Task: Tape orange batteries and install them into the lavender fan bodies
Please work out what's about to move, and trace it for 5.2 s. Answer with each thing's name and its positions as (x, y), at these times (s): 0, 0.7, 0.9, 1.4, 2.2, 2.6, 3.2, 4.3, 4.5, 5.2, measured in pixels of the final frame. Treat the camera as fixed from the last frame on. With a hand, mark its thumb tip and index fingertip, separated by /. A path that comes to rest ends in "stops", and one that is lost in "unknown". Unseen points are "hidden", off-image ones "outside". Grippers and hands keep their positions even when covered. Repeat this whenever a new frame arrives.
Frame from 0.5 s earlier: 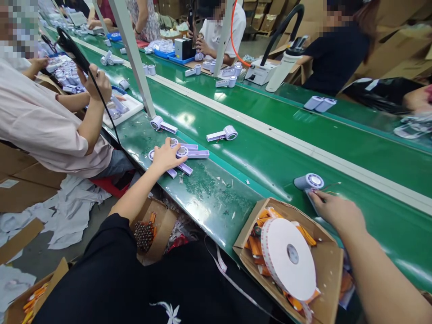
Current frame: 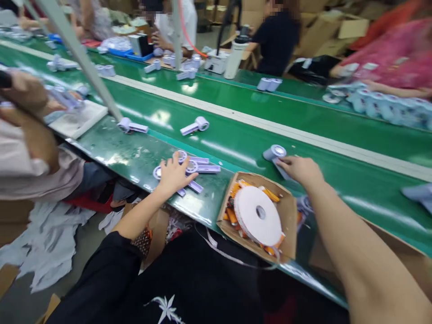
white tape roll: (259, 214) (241, 197) (234, 193) (231, 193) (242, 206) (246, 207) (256, 203) (260, 211) stops
lavender fan body: (196, 126) (196, 126) (196, 126) (196, 126) (196, 126) (196, 126) (196, 126) (196, 126) (196, 126) (238, 142)
orange battery: hidden hidden hidden hidden (335, 230) (315, 228) (319, 233) (281, 248) (261, 253) (275, 262)
left hand: (195, 174)/(188, 158) (226, 217)/(244, 204) (224, 216)/(240, 201) (221, 214)/(236, 200) (229, 226)/(245, 213) (232, 225)/(253, 215) (236, 214)/(267, 215) (284, 251)/(301, 257) (302, 262)/(307, 271) (236, 144)/(241, 144)
right hand: (277, 161)/(280, 161) (259, 240)/(263, 238) (246, 240)/(247, 250) (259, 216)/(267, 198) (332, 226)/(349, 227) (322, 229)/(322, 247) (313, 239)/(308, 221) (265, 252)/(278, 230) (254, 262)/(247, 249) unknown

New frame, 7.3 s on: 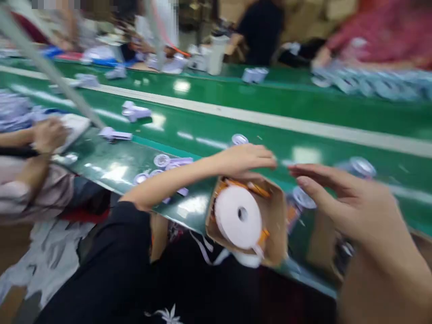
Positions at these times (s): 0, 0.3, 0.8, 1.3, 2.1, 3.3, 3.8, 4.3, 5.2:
white tape roll: (239, 216) (245, 211) (219, 213) (205, 179) (222, 204) (249, 220) (256, 216) stops
lavender fan body: (169, 161) (169, 161) (169, 161) (169, 161) (169, 161) (169, 161) (181, 158) (195, 142) (240, 147)
orange battery: (303, 158) (325, 168) stops
orange battery: hidden hidden hidden (273, 236) outside outside (418, 285) (390, 268) (251, 142)
left hand: (260, 179)/(273, 173) (219, 233)/(241, 220) (199, 230)/(216, 217) (198, 213)/(205, 193) (206, 220)/(221, 215) (239, 248)/(260, 237) (197, 170)/(196, 166) (194, 149)/(190, 147) (241, 141)/(242, 141)
right hand: (297, 179)/(289, 172) (277, 257)/(271, 253) (222, 250)/(225, 247) (254, 225)/(245, 218) (360, 258)/(348, 227) (364, 246)/(348, 220) (360, 263)/(405, 258) (358, 260)/(400, 260) (246, 150)/(243, 142)

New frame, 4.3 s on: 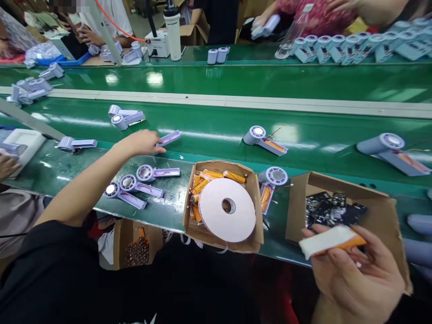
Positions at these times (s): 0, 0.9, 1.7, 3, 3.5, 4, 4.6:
white tape roll: (227, 209) (227, 209) (227, 209) (212, 197) (174, 188) (186, 196) (195, 200)
lavender fan body: (164, 140) (208, 136) (217, 135) (282, 162) stops
orange battery: (335, 241) (216, 131) (222, 135) (293, 169) stops
orange battery: hidden hidden hidden hidden (234, 219) (252, 212) (277, 239)
left hand: (164, 147)/(162, 145) (211, 130)/(212, 130) (217, 127)/(218, 127) (199, 220)/(223, 205) (175, 214)/(182, 197) (175, 214)/(188, 204) (177, 212)/(201, 210)
right hand: (315, 232)/(349, 224) (216, 139)/(212, 131) (221, 139)/(216, 132) (268, 242)/(258, 231) (206, 258)/(205, 255) (244, 213)/(235, 200) (254, 235)/(251, 214)

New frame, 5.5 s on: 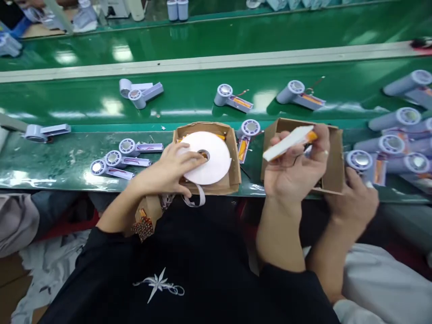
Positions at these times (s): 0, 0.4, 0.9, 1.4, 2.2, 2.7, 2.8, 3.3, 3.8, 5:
white tape roll: (204, 157) (201, 160) (201, 160) (201, 160) (200, 158) (171, 149) (156, 144) (169, 156) (174, 162) (203, 166)
lavender fan body: (138, 147) (143, 142) (188, 106) (195, 107) (226, 96) stops
orange battery: (294, 144) (297, 169) (206, 90) (201, 104) (236, 103) stops
orange battery: hidden hidden hidden hidden hidden hidden hidden (218, 126) (211, 146) (349, 115)
left hand: (190, 189)/(204, 163) (140, 147)/(141, 148) (193, 108)/(194, 109) (201, 102)/(200, 105) (190, 178)/(204, 166) (165, 170)/(173, 156) (158, 169)/(159, 151) (163, 173)/(172, 161) (164, 178)/(178, 167) (188, 192)/(209, 178)
right hand: (241, 143)/(248, 128) (289, 174)/(316, 166) (205, 102)/(203, 89) (202, 116)/(202, 108) (229, 124)/(222, 126) (179, 211)/(190, 218) (183, 216)/(189, 217) (208, 134)/(208, 129) (208, 155)/(206, 141) (343, 136)/(325, 126)

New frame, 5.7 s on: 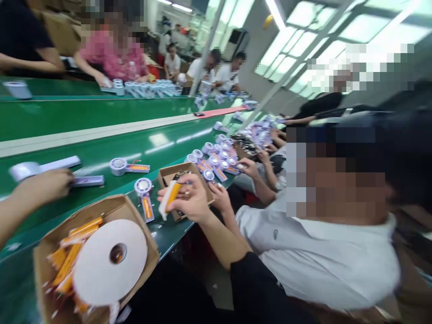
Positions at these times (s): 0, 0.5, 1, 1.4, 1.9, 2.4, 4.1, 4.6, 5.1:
lavender fan body: (78, 182) (103, 170) (83, 182) (92, 175) (102, 173) (133, 168) stops
orange battery: (172, 195) (115, 151) (105, 173) (107, 172) (121, 171) (144, 169) stops
orange battery: hidden hidden hidden hidden hidden hidden hidden (84, 256) (125, 235)
left hand: (82, 181)/(77, 182) (96, 175)/(92, 180) (98, 172)/(97, 175) (102, 167)/(100, 171) (104, 162)/(103, 168) (102, 289)/(117, 247) unknown
right hand: (167, 209)/(178, 183) (97, 168)/(93, 151) (108, 179)/(101, 170) (108, 181)/(102, 170) (104, 181)/(105, 176) (139, 179)/(134, 179) unknown

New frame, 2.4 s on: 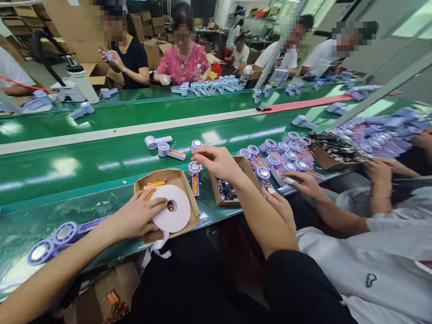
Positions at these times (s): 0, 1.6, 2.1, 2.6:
orange battery: hidden hidden (150, 202) (181, 189)

